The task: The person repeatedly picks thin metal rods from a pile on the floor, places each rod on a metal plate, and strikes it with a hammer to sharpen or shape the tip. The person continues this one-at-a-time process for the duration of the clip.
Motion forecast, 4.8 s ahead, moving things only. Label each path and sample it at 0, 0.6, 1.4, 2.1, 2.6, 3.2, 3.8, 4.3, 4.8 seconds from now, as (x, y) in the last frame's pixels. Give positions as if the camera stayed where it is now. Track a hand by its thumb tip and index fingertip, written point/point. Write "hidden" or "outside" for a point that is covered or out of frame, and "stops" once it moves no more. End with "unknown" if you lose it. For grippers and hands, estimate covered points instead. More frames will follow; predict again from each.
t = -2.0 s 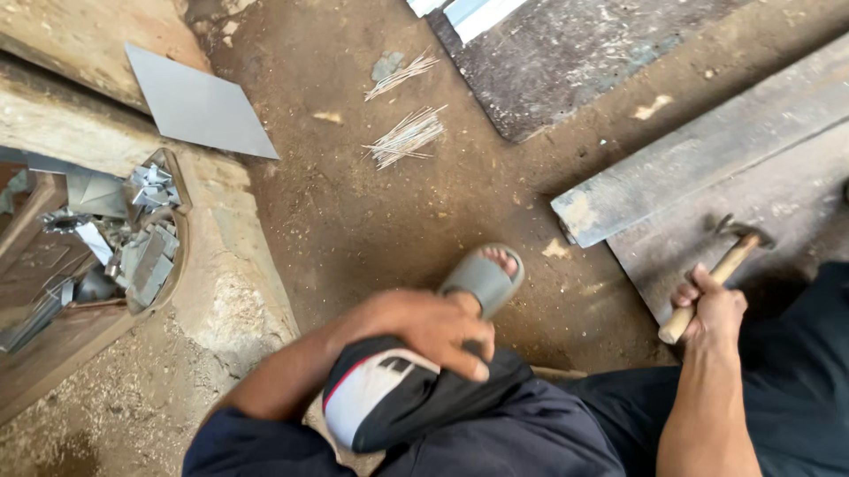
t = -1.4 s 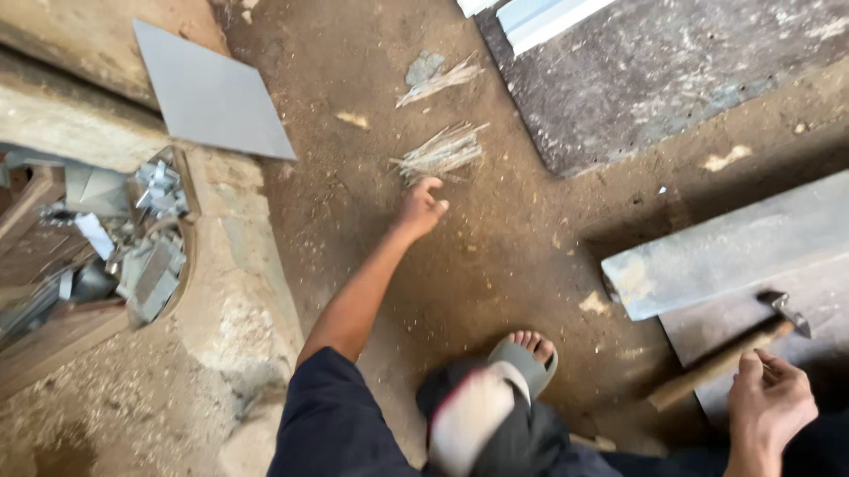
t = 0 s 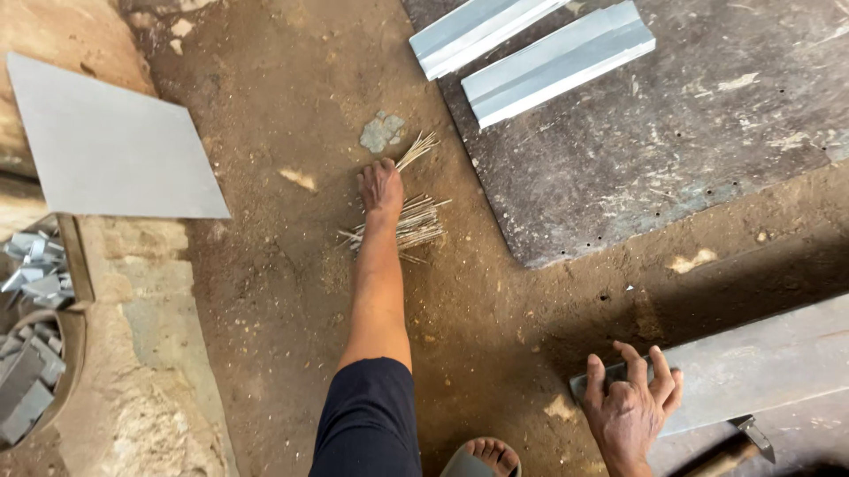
wooden-handled hammer: (723, 460) (723, 460) (723, 460) outside outside (677, 461) outside outside (715, 473)
small bundle of thin metal rods: (402, 162) (443, 243) (466, 345) stops
thin metal rod: hidden hidden hidden (602, 382) (628, 395) (623, 402) (634, 397) (631, 398) (626, 396)
left hand: (392, 159)/(384, 147) (435, 260)/(427, 239) (446, 359)/(453, 342) (561, 417)/(563, 414) (573, 420)/(575, 417) (579, 422)/(581, 419) (575, 421)/(574, 419) (563, 413)/(561, 412) (556, 414)/(553, 413)
right hand: (591, 362)/(605, 396) (594, 366)/(607, 398) outside outside outside outside outside outside outside

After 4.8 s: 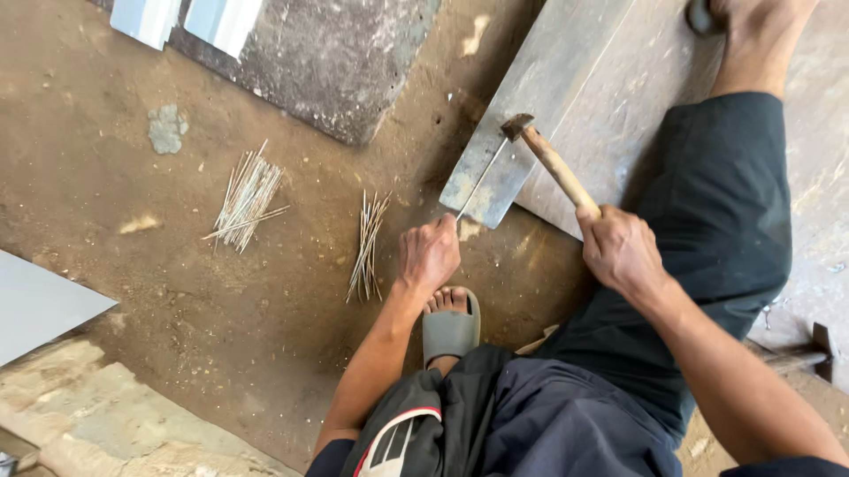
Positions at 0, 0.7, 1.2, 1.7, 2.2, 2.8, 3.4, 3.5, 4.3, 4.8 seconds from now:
wooden-handled hammer: (560, 174) (542, 199) (558, 177) (548, 180) (534, 216) (520, 223) (520, 200) (520, 200) (552, 245) (560, 205)
thin metal rod: (483, 175) (480, 178) (473, 169) (476, 178) (479, 172) (479, 169) (499, 198) (503, 169) (476, 200) (485, 184)
left hand: (449, 229)/(447, 231) (449, 227)/(448, 226) (452, 220)/(452, 212) (461, 219)/(468, 227) (459, 217)/(466, 225) (459, 219)/(466, 227) (509, 242)/(514, 250) (519, 247)/(518, 255) (453, 233)/(457, 226) (461, 225)/(461, 214)
right hand: (579, 214)/(592, 235) (563, 239)/(582, 258) (571, 216)/(586, 247) (563, 213)/(577, 233) (557, 245)/(577, 265) (546, 261)/(567, 274) (528, 219)/(522, 210) (522, 200)/(511, 205) (556, 249)/(558, 272) (574, 237)/(575, 256)

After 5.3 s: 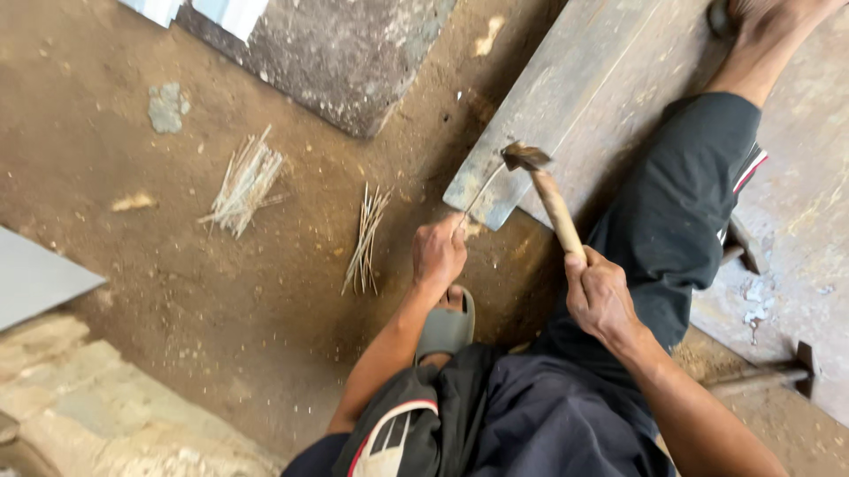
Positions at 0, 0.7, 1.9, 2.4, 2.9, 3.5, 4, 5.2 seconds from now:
wooden-handled hammer: (557, 216) (576, 196) (559, 209) (548, 221) (536, 225) (552, 190) (552, 206) (556, 207)
right hand: (568, 250)/(570, 261) (587, 235)/(598, 259) (572, 252)/(576, 262) (557, 250)/(570, 268) (553, 254)/(568, 273) (566, 229)/(575, 248) (566, 239)/(577, 255) (572, 240)/(589, 259)

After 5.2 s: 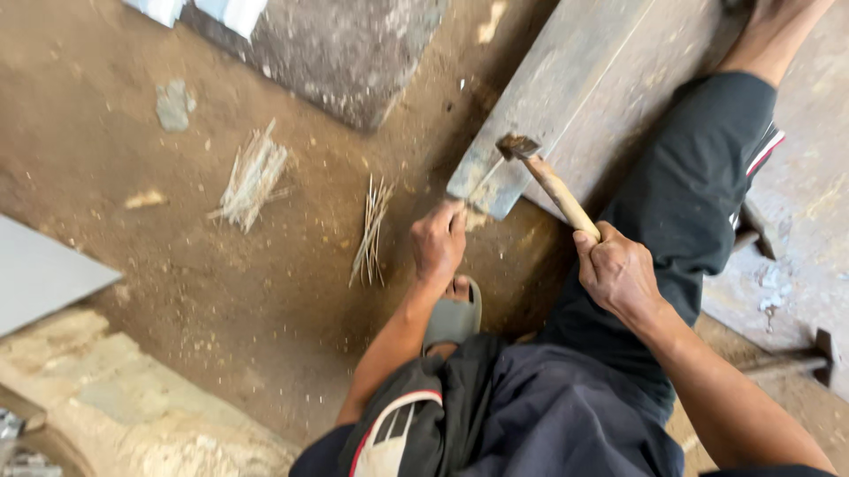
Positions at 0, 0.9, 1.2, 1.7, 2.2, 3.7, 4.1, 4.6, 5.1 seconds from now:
wooden-handled hammer: (558, 196) (552, 200) (569, 201) (568, 204) (566, 206) (563, 193) (538, 220) (573, 168) (569, 170)
thin metal rod: (486, 176) (449, 185) (257, 197) (276, 204) stops
left hand: (462, 211)/(460, 204) (439, 206)/(437, 197) (259, 210)/(249, 204) (361, 264)/(353, 260) (362, 266)/(356, 262) (459, 223)/(459, 217) (459, 221)/(462, 217) (466, 215)/(462, 215) (469, 211)/(465, 218)
right hand: (577, 229)/(594, 248) (576, 236)/(596, 255) (588, 232)/(605, 257) (586, 236)/(603, 261) (582, 238)/(603, 265) (577, 239)/(589, 253) (563, 252)/(581, 261) (587, 206)/(600, 230) (583, 208)/(597, 231)

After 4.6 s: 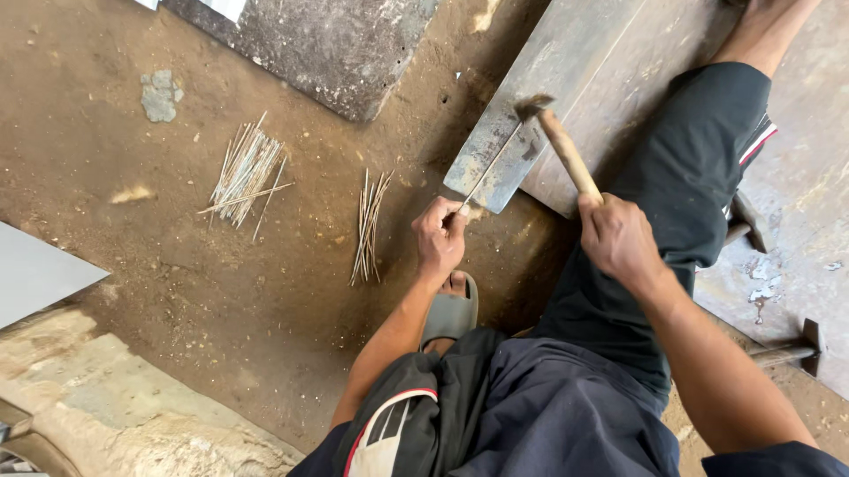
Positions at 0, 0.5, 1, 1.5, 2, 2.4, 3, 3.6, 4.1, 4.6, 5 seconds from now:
wooden-handled hammer: (570, 159) (565, 162) (559, 178) (538, 195) (541, 197) (571, 175) (547, 190) (556, 205) (526, 195) stops
thin metal rod: (491, 164) (490, 164) (483, 164) (493, 154) (496, 156) (489, 162) (492, 156) (478, 157) (520, 197) (531, 184) (519, 205)
left hand: (462, 208)/(458, 208) (465, 204)/(461, 211) (459, 199)/(455, 207) (459, 200)/(456, 205) (459, 206)/(459, 202) (455, 210)/(458, 204) (451, 209)/(457, 201) (448, 205)/(447, 200) (497, 215)/(484, 212) (504, 221)/(508, 199) (496, 242)/(506, 246)
right hand: (583, 198)/(595, 222) (579, 200)/(593, 223) (574, 218)/(590, 240) (556, 235)/(577, 257) (559, 236)/(579, 259) (584, 212)/(596, 234) (563, 231)/(583, 251) (568, 234)/(581, 272) (502, 216)/(510, 230) (536, 184)/(522, 201) (525, 189)/(516, 203)

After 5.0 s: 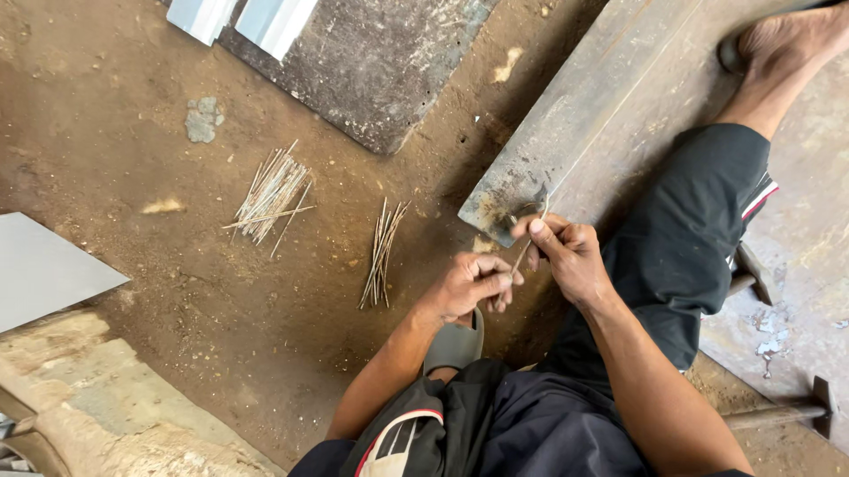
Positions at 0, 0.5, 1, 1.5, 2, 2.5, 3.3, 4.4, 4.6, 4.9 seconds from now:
wooden-handled hammer: (536, 232) (567, 242) (566, 228) (578, 241) (570, 249) (557, 228) (560, 228) (560, 231) (553, 247) (570, 222)
thin metal rod: (529, 241) (496, 207) stops
left hand: (506, 276)/(515, 280) (477, 244)/(473, 240) (472, 242)/(469, 236) (476, 243)/(471, 241) stops
right hand: (536, 227)/(527, 239) (573, 280)/(596, 299) (582, 270)/(589, 288) (589, 279)/(590, 291) (582, 281)/(584, 294) (579, 264)/(588, 282) (577, 267)/(588, 290) (577, 270)/(592, 288) (574, 280)/(587, 296) (583, 259)/(597, 281)

